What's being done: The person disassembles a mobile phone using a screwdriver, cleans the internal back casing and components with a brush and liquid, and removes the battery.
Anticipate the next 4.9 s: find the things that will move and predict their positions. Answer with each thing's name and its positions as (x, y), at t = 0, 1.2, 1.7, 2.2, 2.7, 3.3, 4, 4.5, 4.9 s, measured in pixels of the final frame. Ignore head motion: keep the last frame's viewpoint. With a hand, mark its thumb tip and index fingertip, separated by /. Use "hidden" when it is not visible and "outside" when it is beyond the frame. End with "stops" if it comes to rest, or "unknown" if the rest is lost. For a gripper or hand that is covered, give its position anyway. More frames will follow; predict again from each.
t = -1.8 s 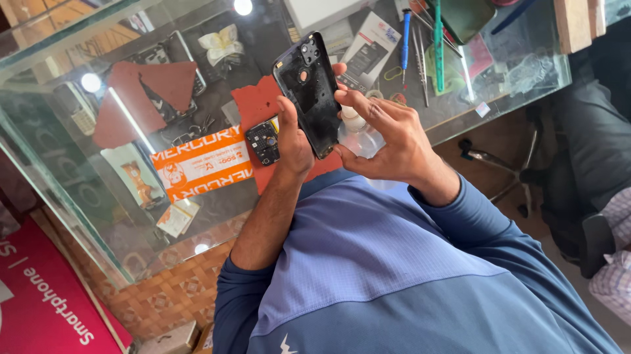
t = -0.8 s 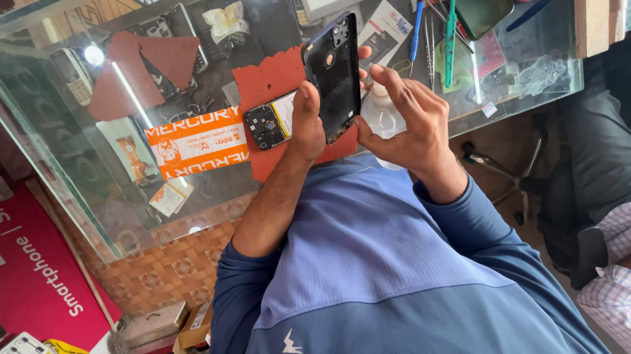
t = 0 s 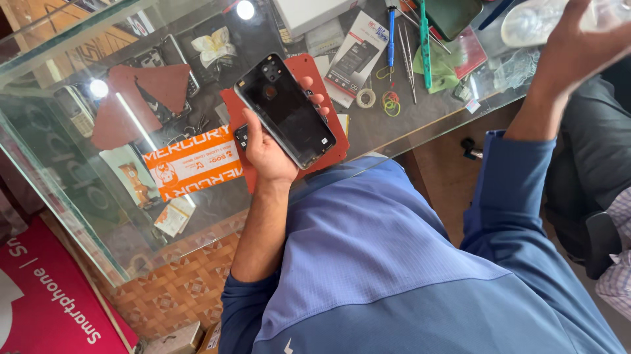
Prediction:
phone back cover: (285, 111) (289, 118) (281, 112) (304, 133) (284, 127) (245, 121) (258, 117) (231, 113) (228, 120)
clear plastic bottle: (557, 20) (505, 35) stops
green toothbrush: (425, 41) (299, 107) (288, 131) (306, 121) (313, 118) (308, 136) (301, 163) (297, 171) (310, 163)
left hand: (240, 109)/(284, 73) (253, 119)/(260, 71) (242, 121)/(247, 78) (258, 128)/(276, 83) (242, 132)/(248, 81) (197, 140)/(247, 85) (214, 131)/(231, 77) (190, 133)/(201, 76) (192, 155)/(169, 94)
right hand: outside (323, 126)/(296, 93) (319, 149)/(286, 117) (333, 133)/(302, 105) (334, 135)/(309, 105) (335, 153)/(304, 127) (329, 167)/(294, 144) (321, 179)/(285, 154) (337, 171)/(304, 150)

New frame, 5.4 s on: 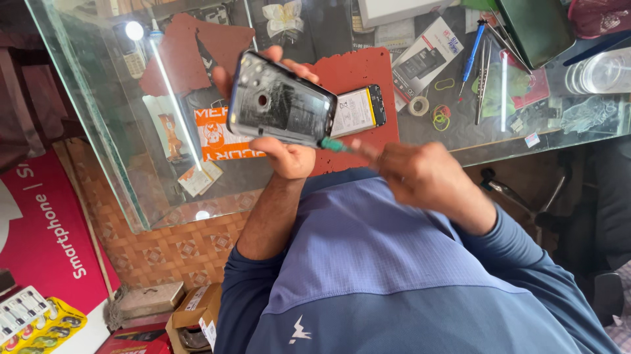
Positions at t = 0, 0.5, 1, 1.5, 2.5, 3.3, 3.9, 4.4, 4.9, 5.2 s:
phone back cover: (282, 101) (313, 88) (319, 84) (317, 91) (306, 98) (319, 109) (336, 98) (335, 97) (323, 146) (312, 152)
green toothbrush: (365, 153) (365, 86) (365, 93) (373, 107) (352, 99) (349, 103) (353, 100) (341, 140) (368, 98) (375, 107)
left hand: (261, 152)/(226, 72) (349, 107)/(282, 56) (354, 108)/(294, 38) (351, 114)/(303, 53) (309, 96)/(293, 48) (280, 115)/(288, 40) (297, 110)/(328, 43) (267, 88)/(314, 39) (310, 85)/(350, 72) (309, 89)/(352, 85)
right hand: (381, 169)/(354, 138) (377, 112)/(357, 71) (378, 119)/(357, 77) (387, 133)/(365, 94) (377, 122)/(342, 90) (367, 134)/(347, 91) (362, 137)/(346, 90) (363, 166)/(337, 124) (399, 116)/(355, 92) (402, 125)/(363, 99)

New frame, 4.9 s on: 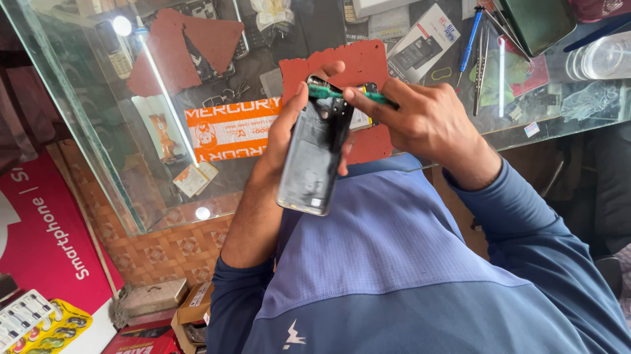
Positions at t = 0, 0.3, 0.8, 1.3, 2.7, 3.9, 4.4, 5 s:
phone back cover: (315, 146) (304, 152) (300, 101) (380, 39) (296, 60) (283, 51) (284, 62) (304, 84)
green toothbrush: (360, 95) (367, 104) (367, 86) (370, 93) (359, 78) (361, 71) (359, 76) (370, 101)
left hand: (299, 84)/(340, 68) (298, 88)/(343, 82) (271, 47)/(335, 48) (368, 78)/(338, 56) (325, 81)/(310, 41) (335, 99)/(311, 47) (340, 106)/(306, 47) (360, 108)/(315, 53)
right hand: (393, 112)/(346, 89) (396, 121)/(355, 96) (391, 106)/(353, 78) (378, 110)/(350, 89) (373, 106)/(349, 69) (368, 90)/(345, 61) (374, 98)/(346, 63) (385, 123)/(359, 89)

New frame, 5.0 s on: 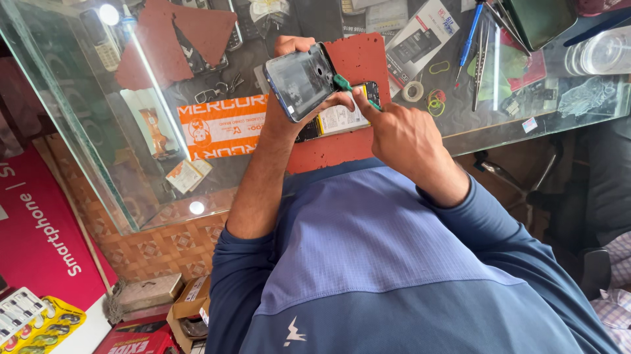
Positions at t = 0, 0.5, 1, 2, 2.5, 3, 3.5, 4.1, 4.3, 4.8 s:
phone back cover: (301, 82) (306, 86) (305, 83) (302, 82) (304, 81) (299, 77) (321, 103) (319, 101) (336, 109) (356, 120)
green toothbrush: (368, 99) (380, 93) (356, 88) (330, 133) (375, 84) (359, 74) (377, 111) (400, 66) (382, 46) (378, 68)
left hand: (358, 107)/(312, 49) (359, 113)/(312, 50) (356, 106)/(312, 50) (356, 101)/(309, 49) (348, 109)/(300, 45) (342, 94)/(304, 47) (352, 112)/(321, 76) (361, 122)/(318, 81) (354, 129)/(318, 73) (370, 143)/(358, 72)
right hand: (383, 123)/(357, 87) (391, 109)/(367, 79) (364, 114)/(345, 69) (355, 156)/(321, 126) (387, 111)/(366, 70) (376, 97)/(348, 60) (394, 131)/(370, 100) (391, 92)/(402, 43) (367, 84)/(385, 33) (379, 88)/(384, 55)

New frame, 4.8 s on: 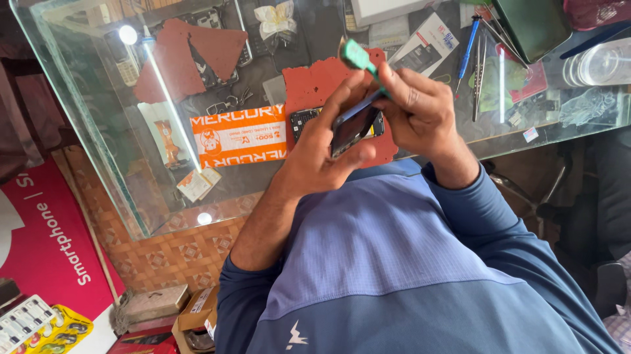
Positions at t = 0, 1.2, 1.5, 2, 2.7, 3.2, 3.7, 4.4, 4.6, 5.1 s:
phone back cover: (355, 122) (337, 99) (323, 119) (316, 112) (312, 111) (340, 116) (355, 132) (359, 119) (334, 95) (337, 95)
green toothbrush: (375, 73) (371, 139) (387, 83) (366, 98) (392, 74) (359, 78) (365, 117) (388, 109) (370, 71) (375, 77)
left hand: (369, 144)/(356, 77) (324, 112)/(330, 75) (313, 100)/(319, 93) (292, 72)/(308, 72) (278, 85)/(280, 76) (319, 107)/(317, 88) (334, 125)/(327, 105) (335, 111)/(324, 87) (318, 94)/(300, 65) (321, 96)/(306, 70)
right hand: (377, 92)/(379, 60) (388, 137)/(367, 124) (396, 107)/(390, 74) (376, 125)/(360, 97) (367, 115)/(392, 67) (353, 97)/(365, 94) (365, 106)/(382, 93) (374, 94)/(388, 72) (376, 86)/(378, 58) (382, 93)/(373, 75)

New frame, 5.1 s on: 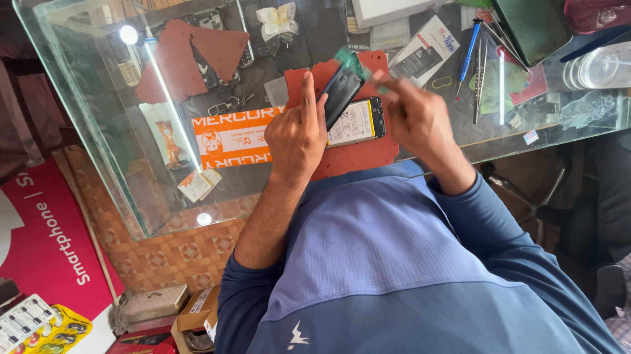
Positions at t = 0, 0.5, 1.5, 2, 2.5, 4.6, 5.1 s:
phone back cover: (337, 96) (330, 95) (330, 97) (321, 80) (323, 67) (332, 47) (332, 47)
green toothbrush: (375, 79) (371, 76) (389, 91) (391, 91) (360, 66) (420, 67) (420, 67)
left hand: (321, 97)/(306, 71) (308, 85)/(304, 101) (307, 83)/(304, 99) (302, 79)/(297, 81) (325, 92)/(306, 81) (308, 160)/(288, 115) (326, 143)/(294, 99)
right hand: (382, 94)/(373, 76) (380, 96)/(370, 76) (398, 108)/(386, 81) (405, 116)/(395, 83) (370, 94)/(356, 53) unknown

